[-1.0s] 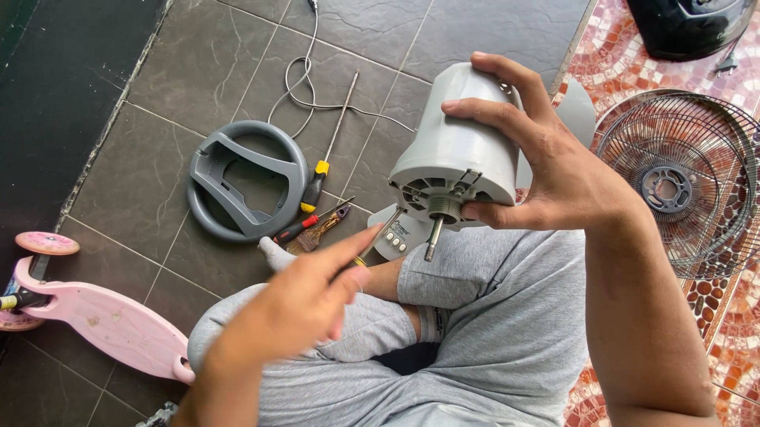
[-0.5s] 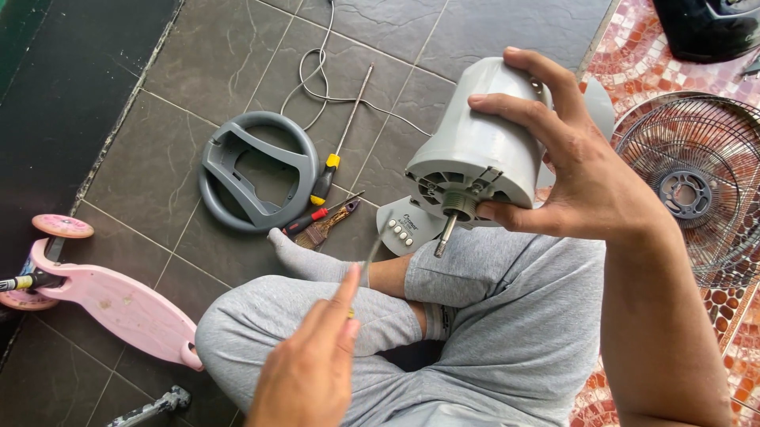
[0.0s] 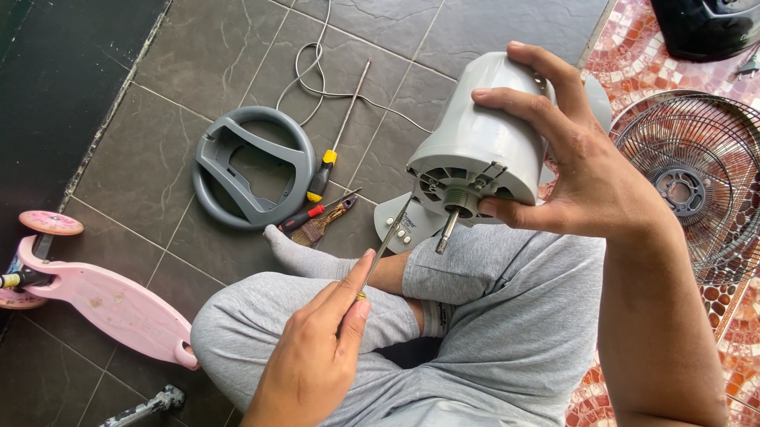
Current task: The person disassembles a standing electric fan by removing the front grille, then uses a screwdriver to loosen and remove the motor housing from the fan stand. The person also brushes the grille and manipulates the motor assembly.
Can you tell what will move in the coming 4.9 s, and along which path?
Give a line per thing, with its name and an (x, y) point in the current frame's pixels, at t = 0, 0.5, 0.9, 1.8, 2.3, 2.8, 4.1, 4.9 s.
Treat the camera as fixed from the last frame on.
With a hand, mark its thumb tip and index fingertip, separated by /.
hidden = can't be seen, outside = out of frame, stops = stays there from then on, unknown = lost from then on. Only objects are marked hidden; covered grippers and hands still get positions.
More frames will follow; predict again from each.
yellow-handled screwdriver: (362, 292) (374, 291) (385, 286) (349, 254) (330, 255) (327, 255) (313, 246) (312, 230)
left hand: (368, 304)/(370, 252) (382, 304)/(377, 245) (393, 302)/(389, 241) (347, 273)/(377, 226) (321, 280)/(340, 229) (325, 266)/(349, 220) (314, 251)/(346, 216) (311, 244)/(348, 207)
right hand: (489, 215)/(480, 105) (488, 212)/(479, 101) (490, 214)/(479, 106) (499, 224)/(479, 120) (498, 218)/(472, 113) stops

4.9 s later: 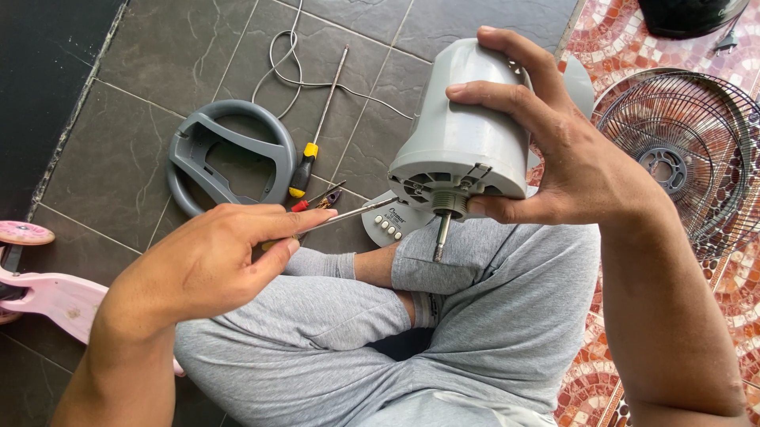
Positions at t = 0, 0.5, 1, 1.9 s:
yellow-handled screwdriver: (293, 235) (358, 278) (394, 281) (345, 252)
left hand: (293, 250)/(330, 208) (365, 298)/(364, 237) (409, 286)/(386, 226) (378, 251)/(377, 227)
right hand: (476, 215)/(453, 106) (474, 207)/(463, 99) (472, 207)/(473, 96) (486, 209)/(466, 86)

